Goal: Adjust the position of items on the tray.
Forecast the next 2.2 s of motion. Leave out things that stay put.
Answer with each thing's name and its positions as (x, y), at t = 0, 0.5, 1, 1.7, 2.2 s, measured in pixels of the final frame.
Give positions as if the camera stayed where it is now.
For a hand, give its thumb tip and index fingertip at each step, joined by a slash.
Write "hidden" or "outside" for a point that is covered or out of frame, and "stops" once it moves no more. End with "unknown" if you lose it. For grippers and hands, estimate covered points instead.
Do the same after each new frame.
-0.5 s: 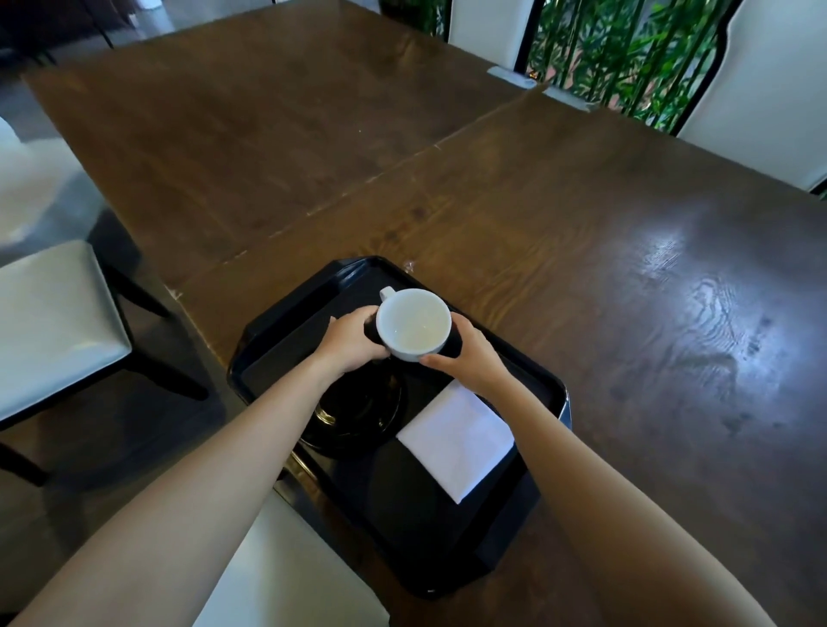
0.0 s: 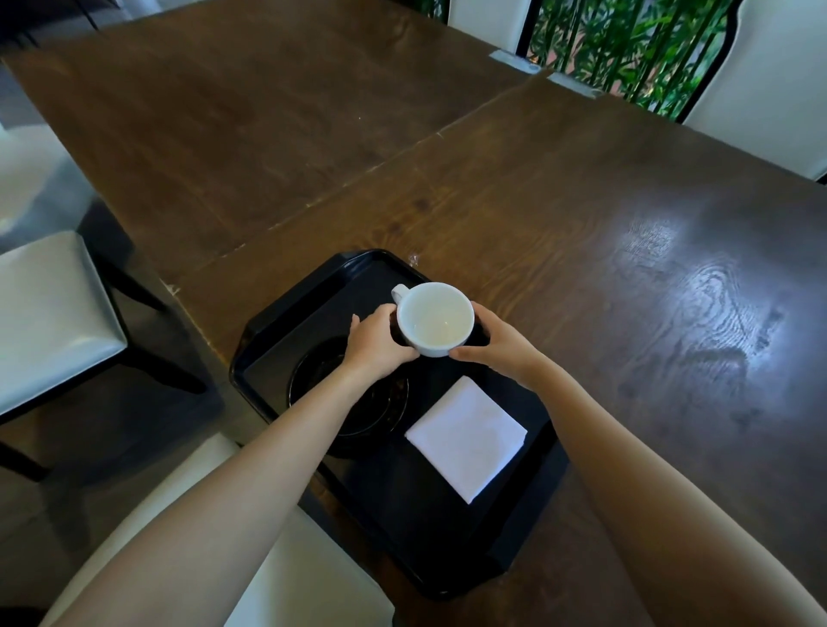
left hand: (417, 346)/(400, 311) (305, 372)/(296, 339) (304, 385)/(305, 345) (439, 475)/(452, 438) (440, 478)/(456, 444)
right hand: (448, 350)/(454, 301) (418, 393)/(428, 365) (398, 401)/(414, 364) (442, 473)/(482, 393) (456, 464)/(486, 390)

